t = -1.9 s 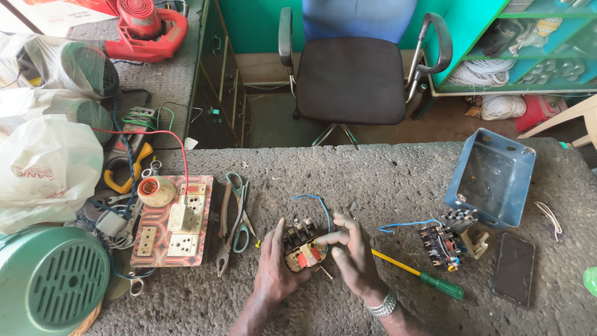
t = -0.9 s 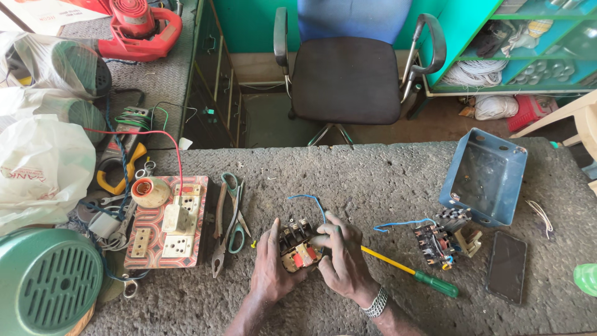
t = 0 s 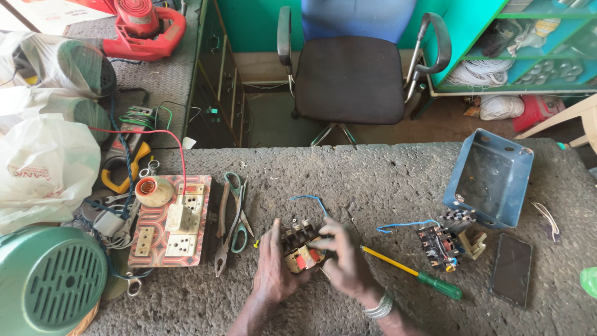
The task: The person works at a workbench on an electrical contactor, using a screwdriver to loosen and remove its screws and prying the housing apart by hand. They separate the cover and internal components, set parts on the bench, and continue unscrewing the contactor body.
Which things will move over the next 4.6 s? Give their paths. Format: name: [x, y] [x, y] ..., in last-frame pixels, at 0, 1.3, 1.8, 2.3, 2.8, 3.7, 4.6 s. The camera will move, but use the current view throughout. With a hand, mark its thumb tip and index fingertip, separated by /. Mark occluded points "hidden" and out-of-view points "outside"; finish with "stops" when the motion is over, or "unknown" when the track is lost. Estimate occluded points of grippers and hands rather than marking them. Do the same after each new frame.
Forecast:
black contactor body: [298, 235] [297, 232] [296, 232] [296, 230] [308, 231] [284, 237] [268, 216]
red and beige coil assembly with blue wire: [303, 259] [305, 256] [305, 255] [303, 256] [301, 258] [325, 264] [349, 256]
white insulating plates: hidden hidden hidden hidden hidden [318, 246] [330, 234]
left hand: [311, 272]/[273, 220] [310, 272]/[276, 218] [308, 272]/[276, 219] [311, 270]/[279, 218] [309, 270]/[269, 221] [285, 246]/[286, 215] [326, 260]/[331, 237]
right hand: [331, 255]/[326, 228] [332, 257]/[324, 231] [334, 253]/[327, 234] [333, 253]/[326, 236] [319, 265]/[314, 250] [344, 264]/[333, 251] [366, 254]/[351, 243]

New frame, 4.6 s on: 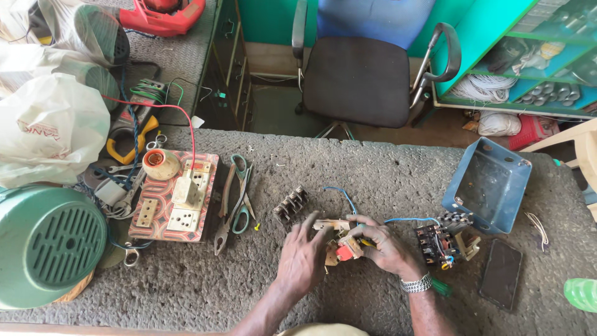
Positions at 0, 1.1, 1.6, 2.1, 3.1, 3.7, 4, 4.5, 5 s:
red and beige coil assembly with blue wire: [346, 249] [337, 245] [322, 269] [320, 264] [307, 241] [273, 265] [275, 285] [272, 294] [272, 294]
white insulating plates: [331, 225] [317, 217] [317, 217] [317, 217] [317, 217] [317, 217] [317, 217] [321, 211] [354, 246]
screwdriver with green handle and yellow shaft: [431, 282] [393, 257] [399, 252] [421, 270] stops
left hand: [324, 251]/[331, 229] [338, 277]/[327, 229] [312, 285]/[321, 258] [312, 275]/[324, 259] [307, 252]/[305, 231] [277, 279]/[265, 250] [289, 304]/[270, 266] [309, 221]/[309, 212] [348, 252]/[341, 235]
right hand: [362, 249]/[349, 237] [374, 258]/[376, 245] [380, 250]/[383, 241] [351, 236]/[332, 228] [342, 239]/[336, 234] [318, 278]/[317, 266] [312, 261]/[324, 256] [373, 200]/[364, 213] [356, 243]/[352, 243]

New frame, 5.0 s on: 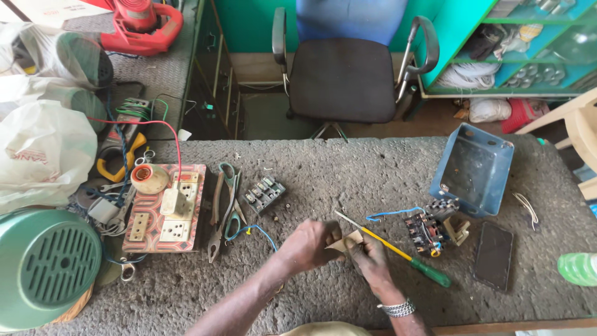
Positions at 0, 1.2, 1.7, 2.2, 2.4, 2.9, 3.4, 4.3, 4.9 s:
black contactor body: [264, 194] [260, 191] [272, 212] [294, 221] [310, 215] [336, 222] [336, 226] [336, 227] [324, 217]
white insulating plates: [345, 243] [345, 245] [292, 190] [281, 203] stops
left hand: [340, 250]/[333, 233] [242, 185]/[263, 175] [240, 202]/[278, 195] [260, 217]/[289, 201] [281, 223]/[296, 199] [301, 231]/[330, 213] [298, 227]/[329, 206] [297, 241]/[316, 225] [298, 241]/[316, 216]
right hand: [350, 240]/[347, 241] [346, 234]/[349, 235] [298, 194]/[305, 187] [329, 211]/[319, 204] [338, 234]/[338, 204] [365, 224]/[366, 204] [362, 232]/[363, 212] [365, 235]/[371, 213] [331, 241]/[341, 229]

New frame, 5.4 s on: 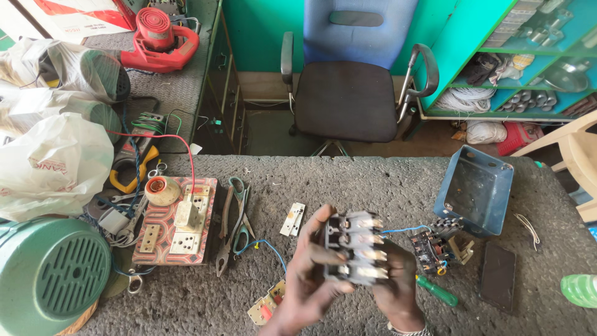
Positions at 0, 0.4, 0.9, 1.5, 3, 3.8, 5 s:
black contactor body: [354, 248] [374, 259] [372, 262] [368, 264] [354, 265] [350, 263] [314, 225]
screwdriver with green handle and yellow shaft: [421, 280] [421, 280] [421, 280] [421, 280] [421, 280] [421, 280] [408, 272]
left hand: [353, 286]/[340, 261] [366, 290]/[339, 259] [370, 299]/[330, 254] [368, 304]/[321, 252] [378, 304]/[308, 246] [376, 298]/[319, 244] [286, 223]/[306, 215]
right hand: [365, 264]/[358, 246] [378, 261]/[366, 241] [381, 259]/[364, 239] [380, 268]/[365, 244] [364, 273]/[362, 245] [362, 267]/[358, 255] [429, 300]/[426, 272]

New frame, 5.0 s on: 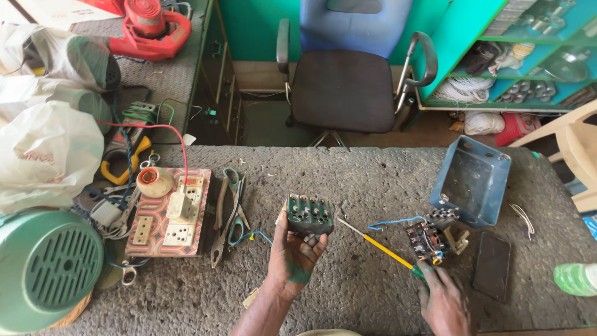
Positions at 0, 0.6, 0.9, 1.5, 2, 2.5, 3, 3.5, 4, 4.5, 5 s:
black contactor body: [310, 216] [300, 215] [291, 204] [288, 197] [285, 196] [283, 199] [282, 206] [325, 234] [328, 236] [323, 235] [333, 235]
screwdriver with green handle and yellow shaft: [403, 262] [402, 267] [389, 281] [363, 272] [361, 274] [363, 271] [368, 257] [381, 221] [353, 221] [360, 216] [364, 218]
left hand: [281, 213]/[302, 206] [271, 215]/[297, 210] [270, 205]/[290, 197] [266, 204]/[280, 187] [271, 205]/[280, 184] [285, 203]/[286, 199] [268, 201]/[280, 195] [303, 220]/[325, 220] [306, 222]/[328, 221] [305, 213]/[329, 216] [310, 219]/[335, 221]
right hand: [423, 289]/[421, 262] [424, 299]/[424, 274] [418, 305]/[415, 286] [389, 296]/[386, 273] [387, 295]/[381, 276] [382, 300]/[376, 274] [385, 276]/[388, 257] [394, 221]/[443, 204] [374, 220]/[390, 191] [383, 211]/[394, 180] [390, 229]/[401, 173]

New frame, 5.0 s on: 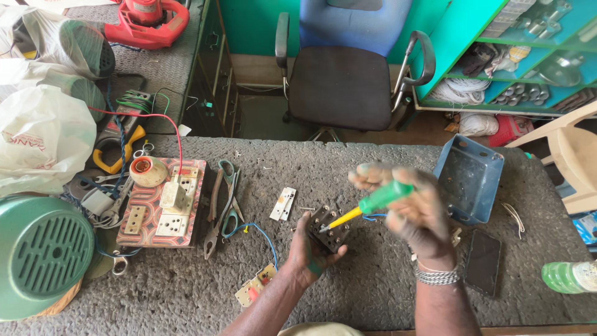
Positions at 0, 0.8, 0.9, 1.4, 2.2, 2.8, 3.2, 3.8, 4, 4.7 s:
screwdriver with green handle and yellow shaft: [360, 209] [341, 192] [335, 194] [349, 196] [338, 241] [387, 215] [377, 213] [366, 203] [362, 201] [359, 197]
right hand: [385, 223]/[398, 167] [343, 204]/[338, 184] [335, 211]/[334, 191] [334, 206]/[340, 180] [328, 237]/[327, 235] [351, 219]/[353, 214] [343, 219]/[343, 214] [334, 216]/[337, 205] [335, 211]/[337, 201] [336, 215]/[334, 193]

